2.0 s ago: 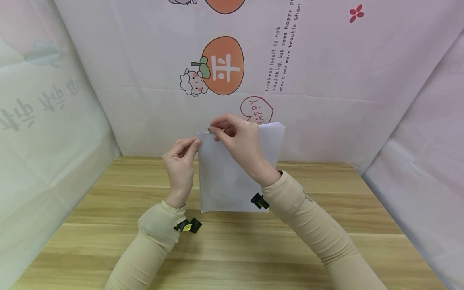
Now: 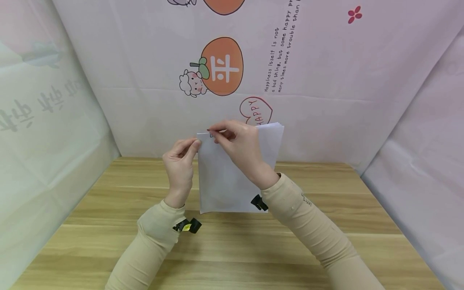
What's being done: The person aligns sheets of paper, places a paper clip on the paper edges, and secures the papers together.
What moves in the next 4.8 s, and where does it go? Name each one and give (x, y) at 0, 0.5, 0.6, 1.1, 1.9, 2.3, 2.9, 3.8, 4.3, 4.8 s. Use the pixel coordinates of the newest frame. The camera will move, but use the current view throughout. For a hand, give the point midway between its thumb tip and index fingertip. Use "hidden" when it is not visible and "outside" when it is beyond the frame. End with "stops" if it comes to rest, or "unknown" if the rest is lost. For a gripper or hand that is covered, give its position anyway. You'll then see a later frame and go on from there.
right hand: (215, 131) (215, 132) (215, 132) (215, 132) (215, 133) (215, 135) (215, 135) (215, 136) (219, 132) (232, 134)

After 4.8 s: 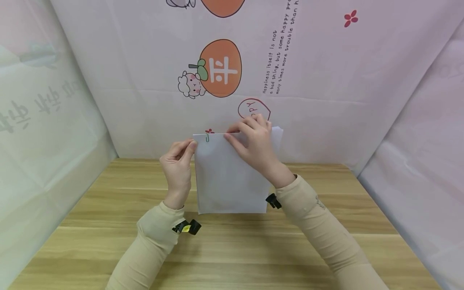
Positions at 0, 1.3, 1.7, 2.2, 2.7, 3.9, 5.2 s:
left hand: (199, 141) (200, 141) (201, 141) (200, 141) (200, 140) (198, 139) (205, 154)
right hand: (230, 135) (262, 131) (270, 131) (277, 134) (274, 143) (266, 170) (265, 175)

